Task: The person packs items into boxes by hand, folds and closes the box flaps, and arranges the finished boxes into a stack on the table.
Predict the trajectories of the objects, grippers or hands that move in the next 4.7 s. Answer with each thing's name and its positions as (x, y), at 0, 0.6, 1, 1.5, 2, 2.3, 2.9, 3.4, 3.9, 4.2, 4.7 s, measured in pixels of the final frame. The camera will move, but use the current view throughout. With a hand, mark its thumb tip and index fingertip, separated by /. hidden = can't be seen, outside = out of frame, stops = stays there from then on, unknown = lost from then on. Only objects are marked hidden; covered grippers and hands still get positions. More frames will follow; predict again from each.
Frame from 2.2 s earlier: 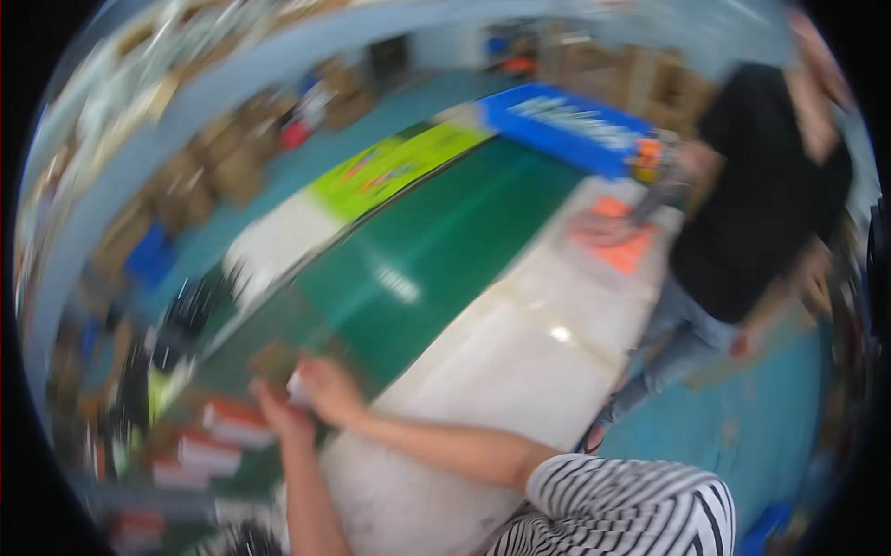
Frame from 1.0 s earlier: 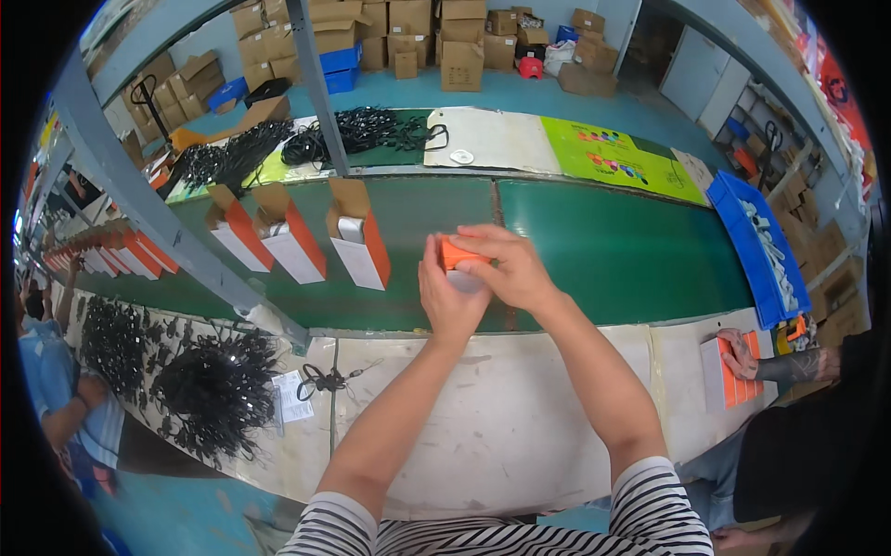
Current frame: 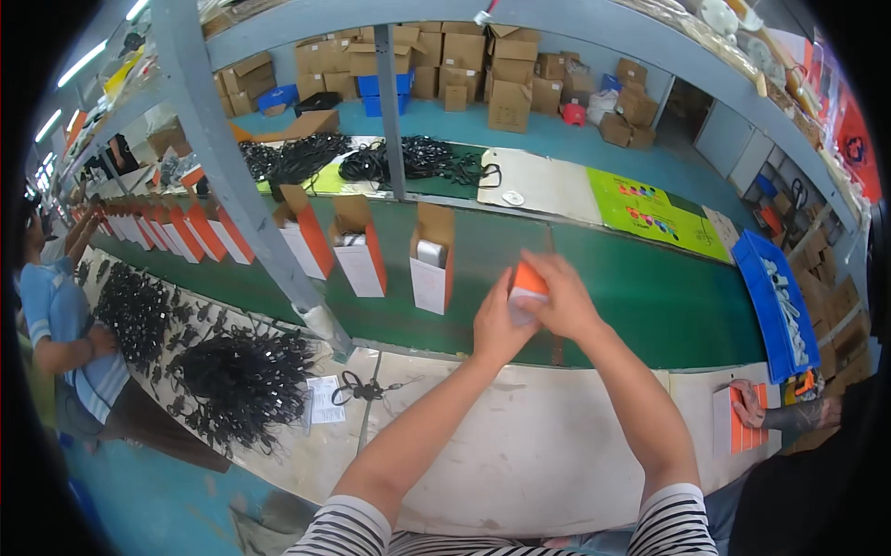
orange and white box: (528, 291) (518, 269) stops
orange and white box: (432, 270) (433, 263) (433, 258) (428, 257) (423, 259) (451, 272) (462, 271) stops
orange and white box: (359, 257) (359, 257) (359, 257) (359, 257) (359, 257) (359, 257) (382, 256) (398, 258) (400, 257) (437, 272) (464, 276)
orange and white box: (306, 242) (306, 242) (306, 242) (306, 242) (306, 242) (306, 242) (306, 242) (306, 242) (306, 242) (306, 242) (353, 251)
left hand: (538, 314)/(505, 267) (462, 273)/(422, 236) (476, 272)/(429, 242) (480, 272)/(442, 243) (476, 277)/(436, 248) (415, 255)/(346, 236) (418, 264)/(383, 240) (434, 267)/(389, 240) (432, 271)/(389, 242) (394, 243)/(319, 236) (382, 247)/(335, 236)
right hand: (527, 293)/(530, 249) (464, 249)/(472, 219) (448, 283)/(451, 252) (460, 268)/(457, 248) (466, 278)/(461, 255) (476, 255)/(479, 232) (393, 268)/(394, 240) (412, 258)/(413, 241) (417, 272)/(412, 247) (444, 264)/(442, 233) (366, 234)/(378, 210)

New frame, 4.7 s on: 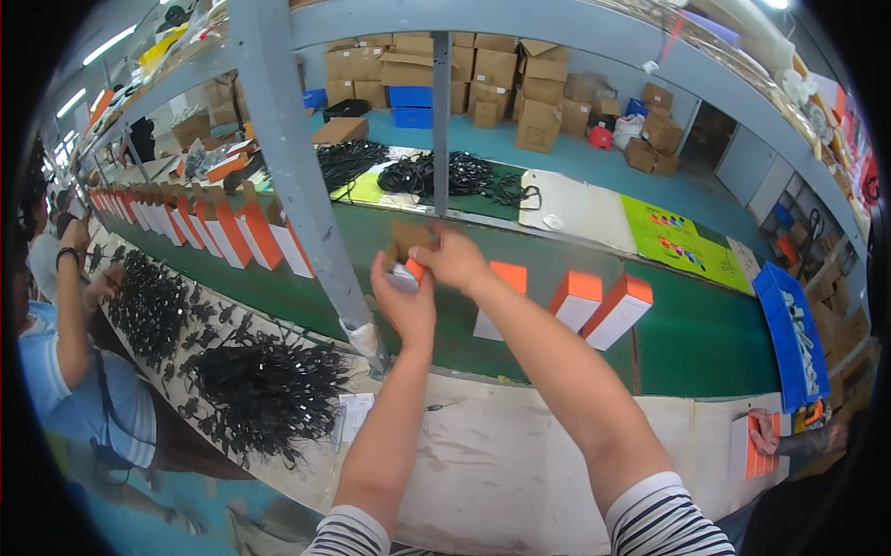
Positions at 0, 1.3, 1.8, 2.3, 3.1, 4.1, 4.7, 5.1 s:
orange and white box: (617, 311) (617, 311) (617, 311) (596, 307) (733, 445) (730, 462) stops
orange and white box: (575, 302) (575, 302) (575, 302) (613, 316) (724, 463) (712, 463) stops
orange and white box: (498, 302) (498, 302) (498, 302) (532, 303) (683, 460) (697, 460) stops
orange and white box: (406, 271) (426, 288) (475, 295) (487, 292) (652, 456) (672, 468) stops
looped black lanyard: (387, 407) (387, 407) (387, 407) (387, 407) (387, 407) (387, 407) (360, 421) (358, 420)
left hand: (429, 268)/(380, 252) (450, 307)/(397, 288) (478, 332)/(422, 282) (522, 328)/(486, 288) (659, 486)/(650, 469) (388, 493)/(380, 485) (404, 492)/(395, 484) (405, 494)/(398, 483)
right hand: (414, 253)/(425, 228) (438, 278)/(429, 246) (532, 289)/(537, 229) (581, 338)/(617, 296) (725, 457)/(746, 448) (443, 433)/(438, 406) (393, 413)/(390, 390) (444, 377)/(443, 366)

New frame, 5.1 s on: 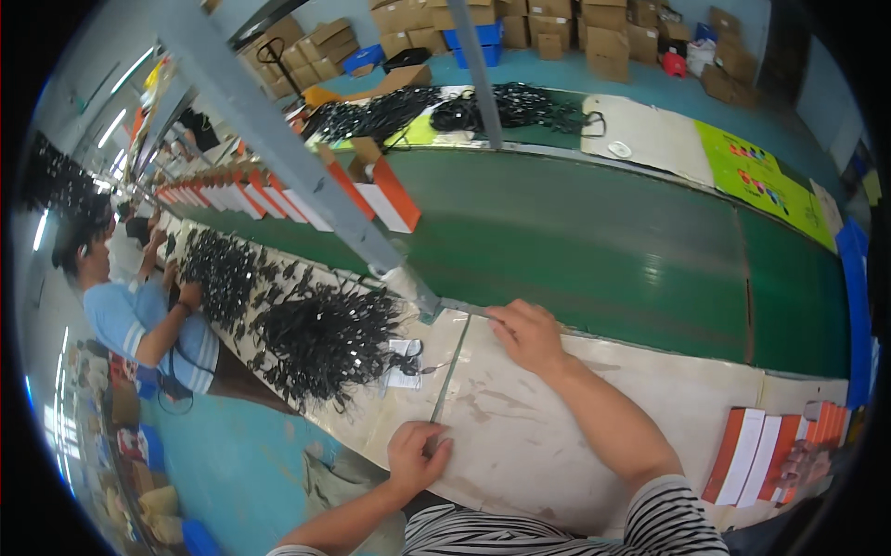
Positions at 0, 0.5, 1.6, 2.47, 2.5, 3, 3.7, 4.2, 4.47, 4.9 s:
orange and white box: (387, 195) (387, 195) (426, 200) (583, 246) (584, 247) (584, 247) (592, 243) (601, 241) (609, 241) (634, 258)
left hand: (448, 442)/(441, 431) (462, 426)/(451, 400) (438, 168)/(423, 166) (600, 255)/(577, 227) (601, 255)/(577, 228) (604, 257)/(585, 225) (613, 246)/(581, 221) (620, 247)/(588, 221) (625, 248)/(589, 217) (617, 305)/(585, 241)
right hand: (495, 321)/(492, 310) (507, 297)/(507, 290) (504, 275)/(507, 264) (590, 235)/(578, 222) (591, 235)/(578, 222) (597, 230)/(584, 211) (597, 250)/(596, 225) (611, 255)/(603, 225) (609, 254)/(599, 223) (637, 250)/(631, 225)

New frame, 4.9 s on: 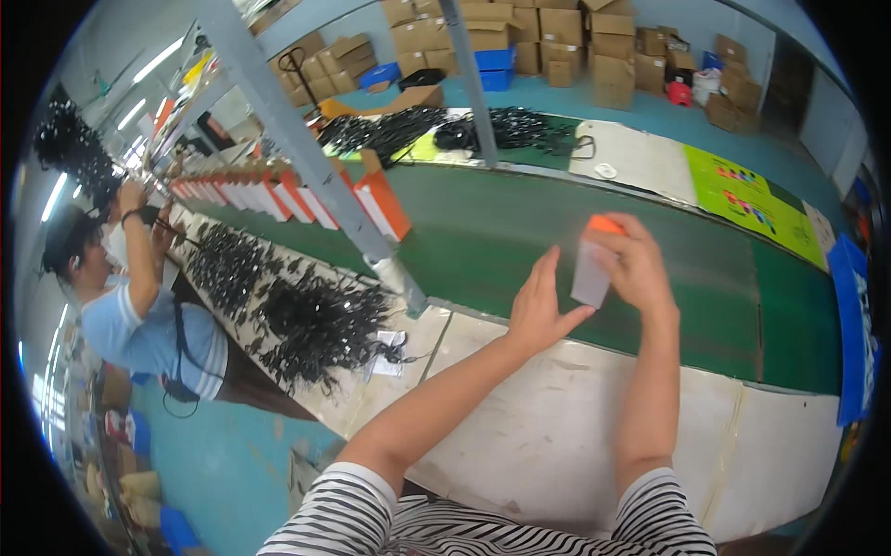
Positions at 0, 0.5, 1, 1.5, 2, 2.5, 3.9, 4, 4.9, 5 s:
orange and white box: (596, 261) (612, 267) (670, 271) stops
orange and white box: (381, 206) (381, 206) (381, 206) (381, 206) (381, 206) (381, 206) (381, 206) (381, 206) (375, 230) (403, 235)
left hand: (583, 308)/(552, 247) (491, 368)/(482, 335) (488, 365)/(480, 341) (488, 370)/(480, 346) (476, 367)/(472, 341) (477, 368)/(472, 340) (494, 365)/(485, 341) stops
right hand: (600, 254)/(593, 231) (606, 245)/(619, 227) (491, 286)/(498, 283) (495, 296)/(494, 290) (483, 297)/(485, 293) (484, 301)/(483, 295) (498, 300)/(498, 296) (498, 299)/(498, 295) (418, 226)/(434, 192) (447, 237)/(461, 205)

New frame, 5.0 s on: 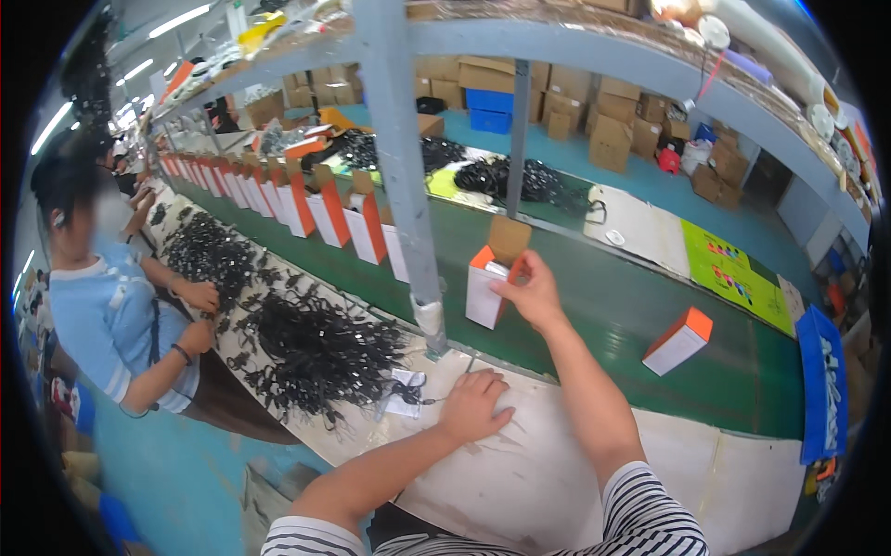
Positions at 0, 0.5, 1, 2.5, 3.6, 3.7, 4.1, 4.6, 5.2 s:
orange and white box: (491, 285) (523, 311) (524, 308) (538, 307) (607, 310) stops
orange and white box: (398, 250) (398, 250) (398, 250) (398, 250) (398, 250) (398, 250) (444, 257) (520, 293) (531, 299)
left hand: (510, 410)/(506, 389) (515, 402)/(497, 355) (545, 329)/(521, 295) (566, 336)/(536, 298) (497, 396)/(494, 362) (499, 397)/(498, 364) (500, 395)/(497, 364) (496, 395)/(496, 362) (507, 335)/(455, 293)
right hand: (488, 285)/(503, 256) (518, 312)/(535, 277) (552, 290)/(537, 283) (554, 326)/(545, 296) (554, 302)/(563, 286) (531, 312)/(543, 286) (445, 264)/(482, 225) (508, 301)/(538, 261) (533, 285)/(530, 270)

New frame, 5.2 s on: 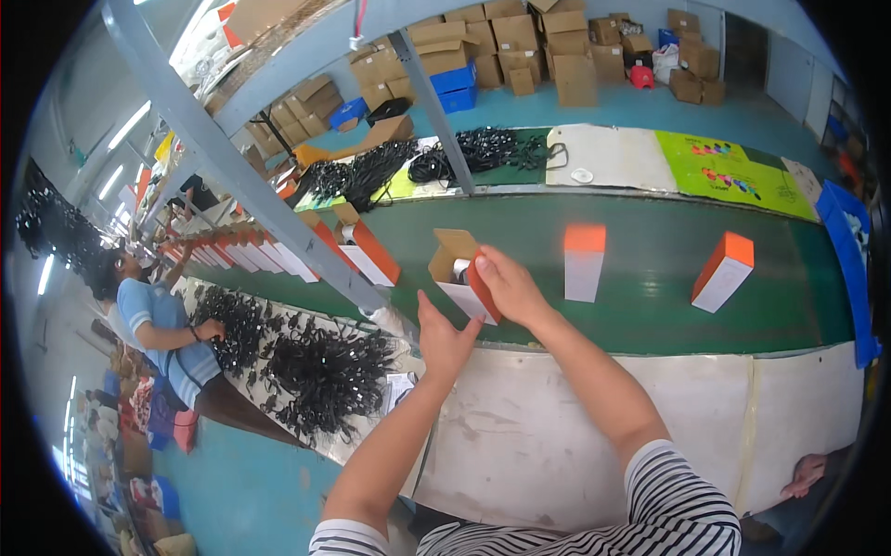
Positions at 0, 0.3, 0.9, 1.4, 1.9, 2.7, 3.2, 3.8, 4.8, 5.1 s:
orange and white box: (466, 282) (478, 290) (475, 282) (472, 278) (486, 283) (576, 255) (596, 243) stops
left hand: (482, 318)/(420, 291) (493, 301)/(439, 269) (487, 282)/(456, 267) (495, 285)/(457, 265) (507, 311)/(453, 284) (523, 380)/(508, 349) (503, 389)/(497, 372) (471, 420)/(467, 403) (472, 414)/(464, 394) (474, 400)/(455, 368)
right hand: (479, 263)/(479, 247) (478, 265)/(476, 256) (469, 295)/(473, 266) (478, 297)/(470, 271) (493, 295)/(473, 265) (591, 239)/(583, 214) (522, 274)/(521, 256) (539, 471)/(514, 460) (714, 396)/(629, 424) (719, 317)/(638, 360)

